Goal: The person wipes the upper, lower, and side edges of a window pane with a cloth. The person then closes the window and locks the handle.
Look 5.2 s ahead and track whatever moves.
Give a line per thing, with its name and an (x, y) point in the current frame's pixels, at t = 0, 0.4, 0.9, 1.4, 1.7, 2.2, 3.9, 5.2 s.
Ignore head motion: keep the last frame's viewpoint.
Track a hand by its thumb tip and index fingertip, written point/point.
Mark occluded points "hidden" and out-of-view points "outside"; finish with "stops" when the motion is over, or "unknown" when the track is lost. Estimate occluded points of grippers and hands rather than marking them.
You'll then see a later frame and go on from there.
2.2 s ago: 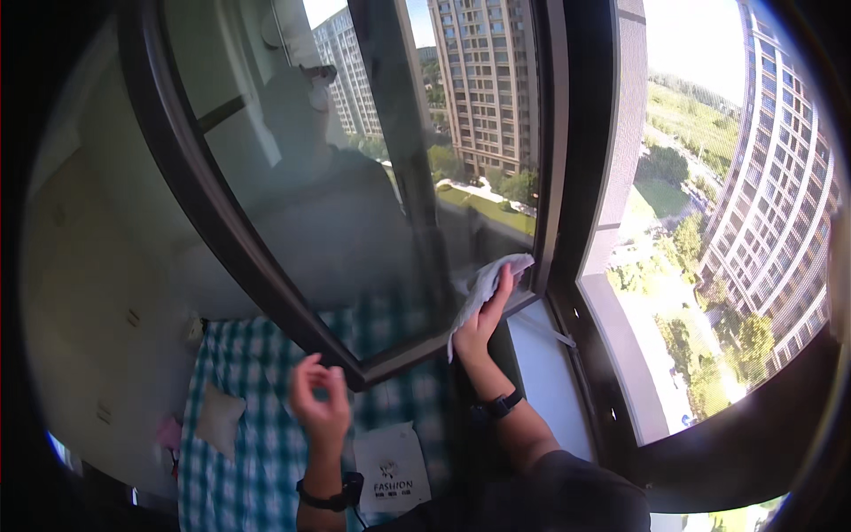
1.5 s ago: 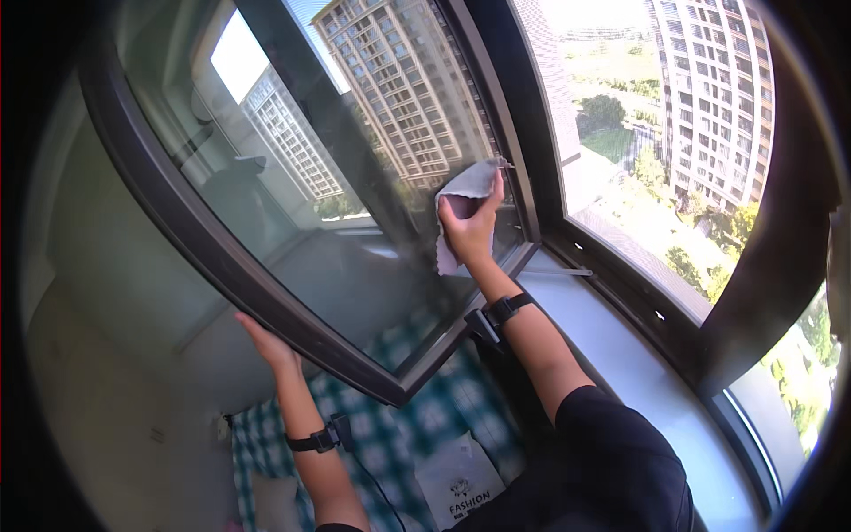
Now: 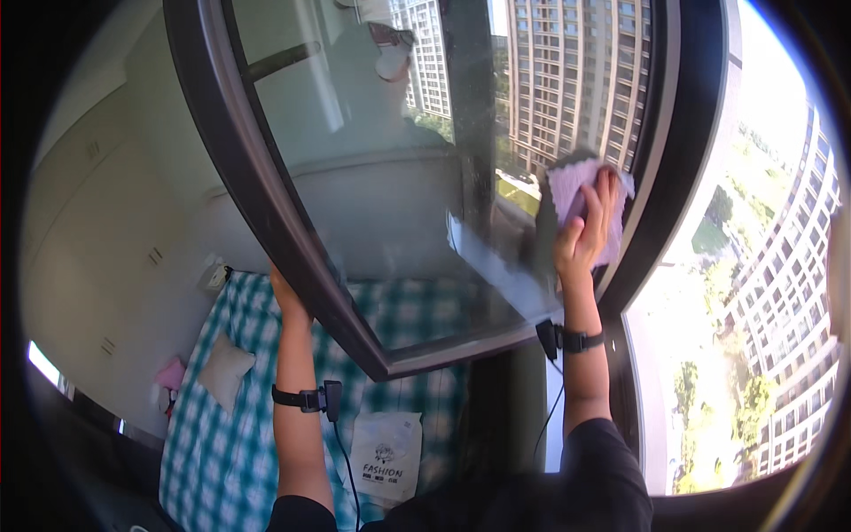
light purple cleaning cloth: (588, 206) (615, 147) (460, 287) (605, 117) (463, 276) (597, 25) outside outside
left hand: (280, 249)/(292, 236) (282, 255)/(292, 243) (276, 254)/(283, 244) (272, 257)/(279, 246) (269, 260)/(276, 249) (273, 254)/(293, 247) (307, 250)/(331, 238) (294, 269)/(306, 256)
right hand: (577, 210)/(584, 178) (574, 145)/(580, 135) (439, 311)/(415, 290) (550, 94)/(565, 53) (423, 304)/(410, 270) outside unknown

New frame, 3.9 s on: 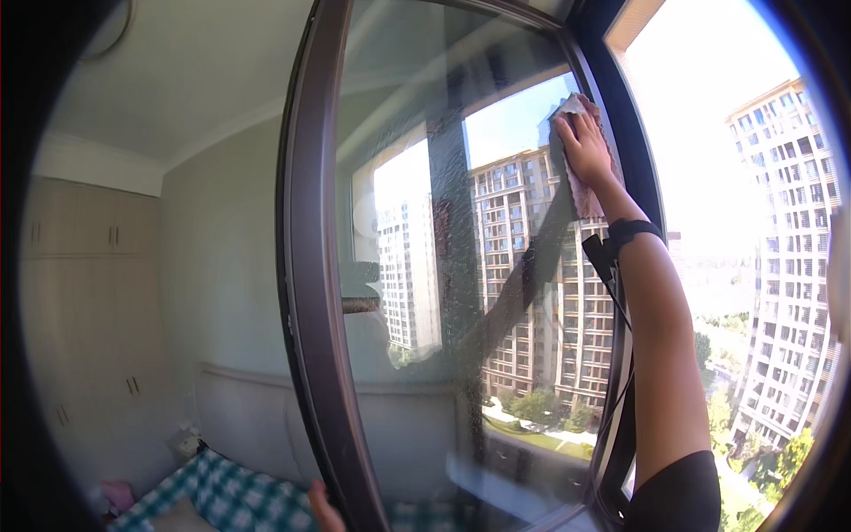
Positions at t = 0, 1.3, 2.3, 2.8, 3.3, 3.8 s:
light purple cleaning cloth: (580, 149) (577, 230) hidden hidden hidden (515, 375)
left hand: (311, 472)/(333, 464) (308, 488)/(318, 478) unknown
right hand: (558, 117)/(572, 103) (554, 145)/(566, 130) unknown

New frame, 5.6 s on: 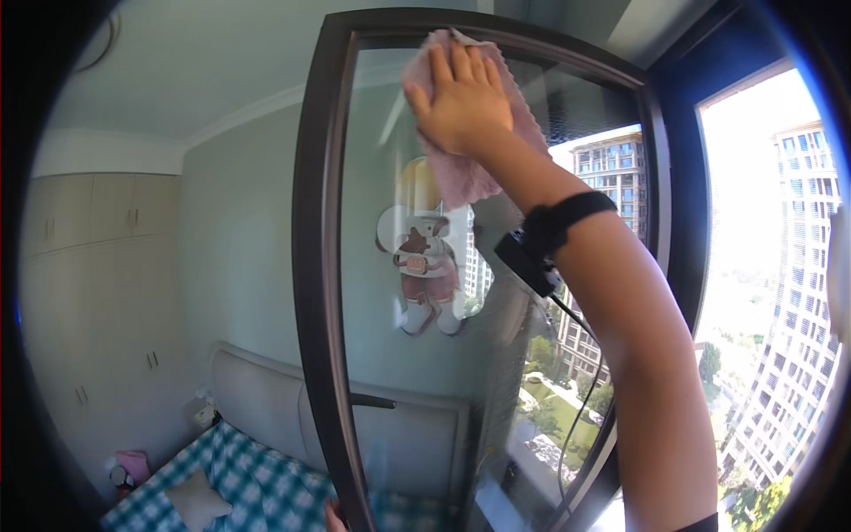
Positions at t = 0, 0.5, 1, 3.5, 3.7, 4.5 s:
light purple cleaning cloth: (472, 120) (429, 107) (425, 123) hidden (420, 412) (474, 531)
left hand: (332, 500)/(346, 497) outside outside (412, 351)/(398, 302) (426, 425)/(394, 387) outside
right hand: (416, 81)/(442, 42) (382, 79)/(386, 46) (386, 106)/(372, 70) (418, 355)/(414, 317) (418, 415)/(398, 384) outside/(446, 531)

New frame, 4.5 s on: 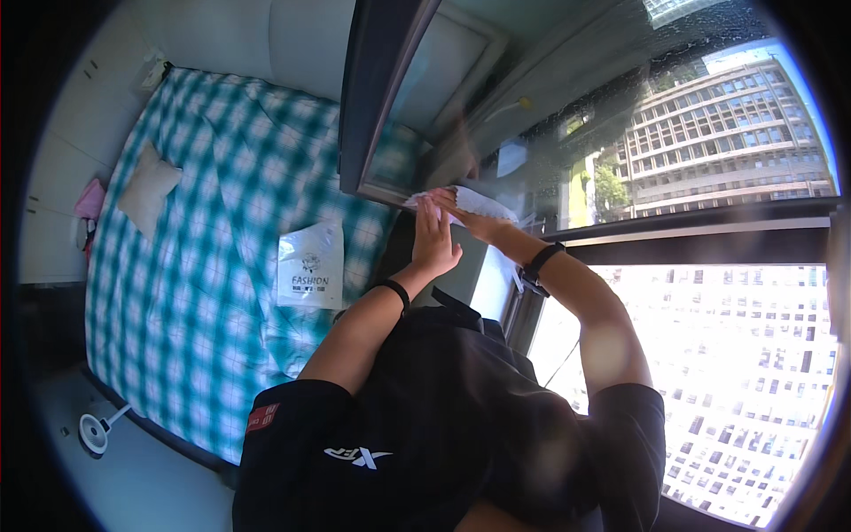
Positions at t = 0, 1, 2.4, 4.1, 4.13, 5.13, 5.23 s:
light purple cleaning cloth: (459, 203) (408, 288) (480, 220) outside outside hidden hidden
left hand: (458, 237)/(441, 204) (407, 285)/(400, 270) (453, 194)/(449, 186) outside outside unknown
right hand: (458, 210)/(430, 194) (429, 273)/(423, 258) (507, 223)/(510, 208) (525, 29)/outside (556, 55)/(588, 26) (739, 192)/(763, 206) (738, 191)/(763, 203)

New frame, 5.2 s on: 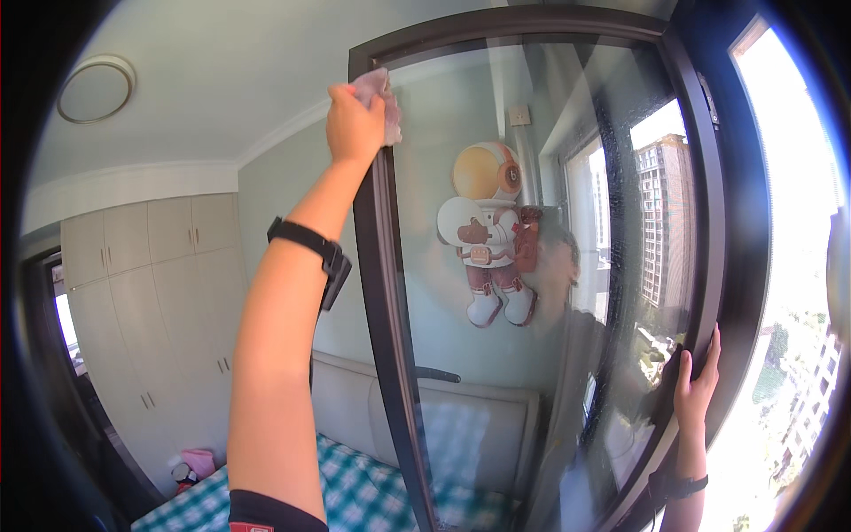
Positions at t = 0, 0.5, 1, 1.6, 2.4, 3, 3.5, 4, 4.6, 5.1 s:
light purple cleaning cloth: (378, 104) (382, 72) (384, 78) (400, 260) (435, 492) (430, 387) (434, 487) (436, 520) outside outside
left hand: (380, 91)/(352, 85) (383, 60)/(345, 66) (380, 66)/(358, 51) (398, 250)/(378, 211) (440, 483)/(420, 470) (429, 388)/(406, 361) (431, 488)/(417, 472) (438, 522)/(412, 508) (454, 525)/(464, 528) outside
right hand: (690, 348)/(716, 318) (692, 351)/(713, 325) (692, 354)/(714, 330) (690, 345)/(712, 329) (711, 324)/(734, 310) (721, 308)/(739, 304) unknown

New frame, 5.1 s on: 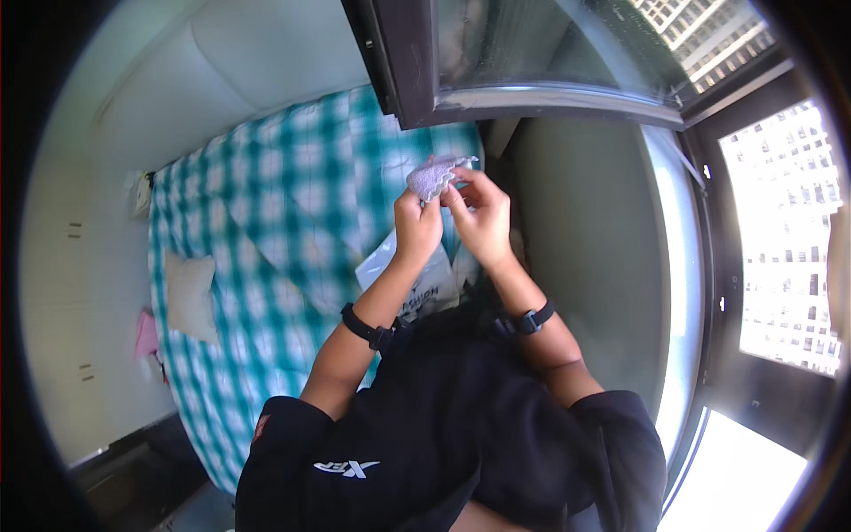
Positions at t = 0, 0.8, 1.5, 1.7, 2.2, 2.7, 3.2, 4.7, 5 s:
light purple cleaning cloth: (436, 177) (435, 119) (490, 110) (442, 108) (444, 106) (519, 103) (516, 96) (593, 113) (574, 117)
left hand: (436, 184)/(440, 172) (424, 145)/(416, 143) (453, 181)/(451, 165) (436, 175)/(433, 160) (435, 159)/(445, 134) (518, 161)/(539, 126) (496, 148)/(513, 110) (564, 123)/(574, 104) (548, 126)/(560, 111)
right hand: (443, 188)/(450, 167) (445, 101)/(453, 100) (458, 111)/(466, 108) (424, 124)/(427, 111) (443, 128)/(429, 108) (529, 116)/(520, 95) (509, 122)/(512, 95) (588, 156)/(589, 142) (563, 163)/(562, 171)

